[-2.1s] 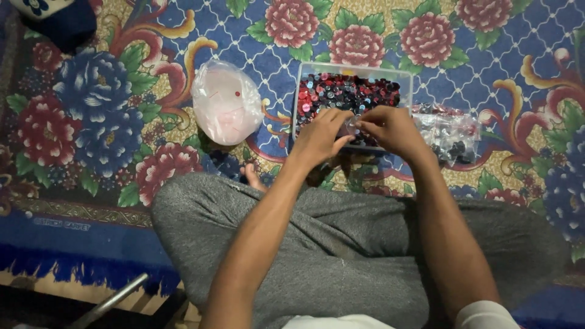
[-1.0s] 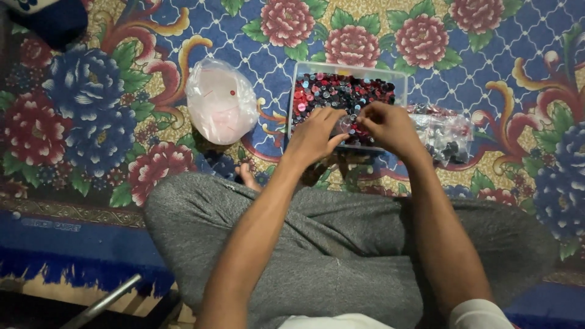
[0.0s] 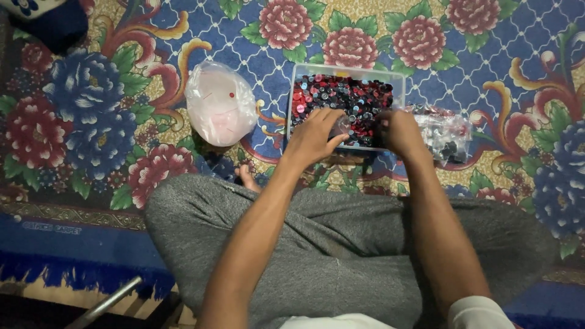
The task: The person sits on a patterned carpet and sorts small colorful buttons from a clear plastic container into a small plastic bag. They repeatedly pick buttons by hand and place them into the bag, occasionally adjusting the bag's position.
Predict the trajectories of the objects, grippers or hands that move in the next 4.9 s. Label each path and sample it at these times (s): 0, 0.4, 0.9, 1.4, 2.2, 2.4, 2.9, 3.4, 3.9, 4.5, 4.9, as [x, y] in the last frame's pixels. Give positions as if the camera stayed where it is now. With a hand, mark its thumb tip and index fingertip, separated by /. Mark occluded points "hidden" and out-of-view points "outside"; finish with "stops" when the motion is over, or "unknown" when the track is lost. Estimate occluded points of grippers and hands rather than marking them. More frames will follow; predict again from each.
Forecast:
right hand: [379, 131]/[375, 124] [369, 130]/[368, 126] [360, 129]/[356, 124] [374, 117]/[373, 112] [368, 132]/[365, 121] [371, 127]/[368, 120] [353, 129]/[351, 122] [366, 121]/[361, 116] [369, 134]/[369, 130] [358, 125]/[358, 121] [347, 130]/[347, 126]

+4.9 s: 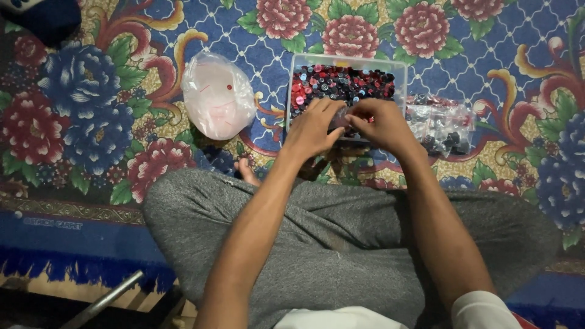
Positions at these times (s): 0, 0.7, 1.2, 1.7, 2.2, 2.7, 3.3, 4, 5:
small clear plastic bag: [341, 119] [433, 102] [458, 119] [440, 118] stops
small clear plastic bag: hidden hidden hidden hidden [208, 82] [290, 90] [337, 91] [333, 105] [334, 99]
left hand: [341, 131]/[345, 105] [325, 98]/[323, 76] [223, 102]/[220, 94] [235, 113]/[227, 96] [212, 85]/[208, 70] [281, 70]/[278, 65] [248, 66]/[244, 63] [339, 106]/[328, 103] [336, 115]/[336, 113]
right hand: [347, 122]/[346, 118] [444, 92]/[454, 73] [488, 116]/[476, 109] [449, 120]/[456, 100] [456, 111]/[445, 95] [373, 103]/[364, 98] [352, 101]/[347, 97] [344, 111]/[341, 103] [343, 115]/[343, 110]

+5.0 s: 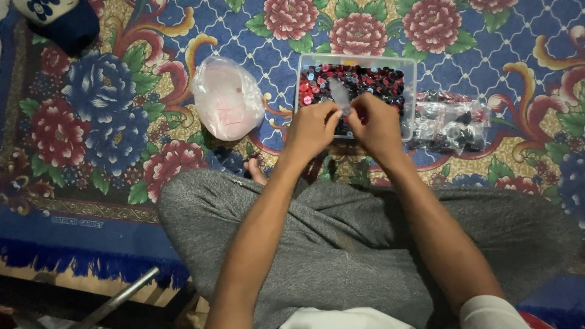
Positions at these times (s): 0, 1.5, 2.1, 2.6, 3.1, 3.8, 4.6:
small clear plastic bag: [340, 98] [355, 127] [335, 107] [334, 109] [335, 110] [338, 113] [341, 113]
left hand: [342, 114]/[343, 112] [353, 141]/[361, 117] [340, 118]/[337, 92] [339, 122]/[336, 96] [338, 122]/[336, 97] [339, 125]/[338, 100] [347, 128]/[345, 99]
right hand: [349, 113]/[350, 108] [357, 131]/[357, 131] [384, 120]/[384, 111] [376, 115]/[372, 102] [373, 113]/[370, 106] [370, 111]/[369, 108] [374, 97]/[376, 98]

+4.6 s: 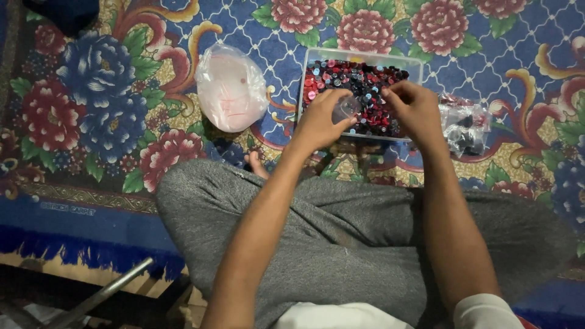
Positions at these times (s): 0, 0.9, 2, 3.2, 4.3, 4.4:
right hand: [381, 94]/[382, 95] [373, 110]/[370, 104] [370, 113]/[363, 101] [384, 95]/[379, 88] [374, 104]/[376, 102] [367, 106]/[369, 101]

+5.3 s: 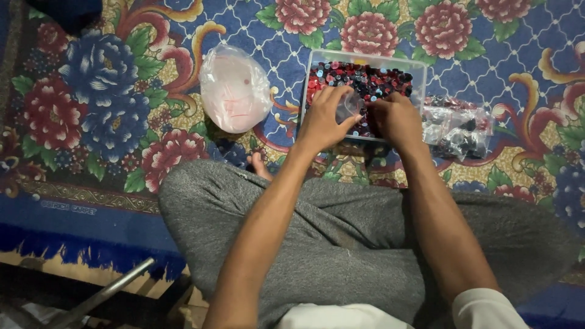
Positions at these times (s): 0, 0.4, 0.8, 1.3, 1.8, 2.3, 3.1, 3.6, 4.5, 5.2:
small clear plastic bag: [349, 106] [349, 108] [353, 111] [352, 109] [349, 108] [353, 111] [348, 106] [348, 107] [347, 104] [342, 96]
left hand: [357, 121]/[353, 91] [355, 122]/[352, 93] [352, 125]/[355, 96] [357, 122]/[356, 92] [356, 123]/[353, 92] [351, 125]/[354, 96] [355, 121]/[351, 90] [355, 121]/[351, 92] [354, 118]/[351, 88] [353, 110]/[344, 82]
right hand: [377, 117]/[371, 109] [372, 115]/[370, 110] [369, 111]/[368, 105] [375, 102]/[374, 97] [377, 122]/[372, 114] [368, 112]/[366, 104] [382, 124]/[378, 116] [381, 123]/[375, 117] [372, 105]/[371, 101] [359, 124]/[352, 113]

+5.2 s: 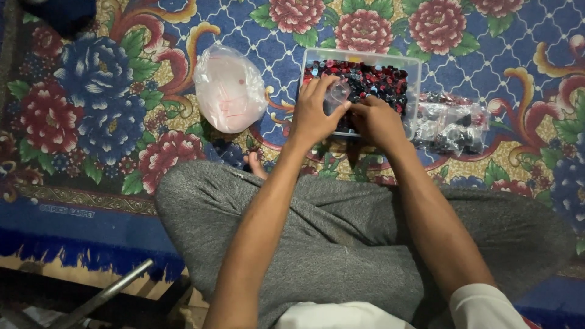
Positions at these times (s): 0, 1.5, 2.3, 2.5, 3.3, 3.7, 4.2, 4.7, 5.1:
small clear plastic bag: [337, 93] [341, 97] [339, 97] [339, 99] [341, 99] [341, 99] [344, 104] stops
left hand: [349, 107]/[339, 80] [350, 111]/[343, 81] [349, 110]/[341, 82] [347, 111]/[341, 83] [350, 114]/[343, 83] [351, 113]/[343, 83] [347, 118]/[346, 90] [345, 123]/[351, 94] [349, 124]/[352, 89]
right hand: [356, 122]/[349, 111] [364, 111]/[361, 102] [358, 116]/[352, 111] [364, 109]/[362, 101] [362, 110]/[357, 103] [360, 125]/[354, 117] [362, 111]/[365, 106] [356, 112]/[356, 108] [354, 112]/[355, 106]

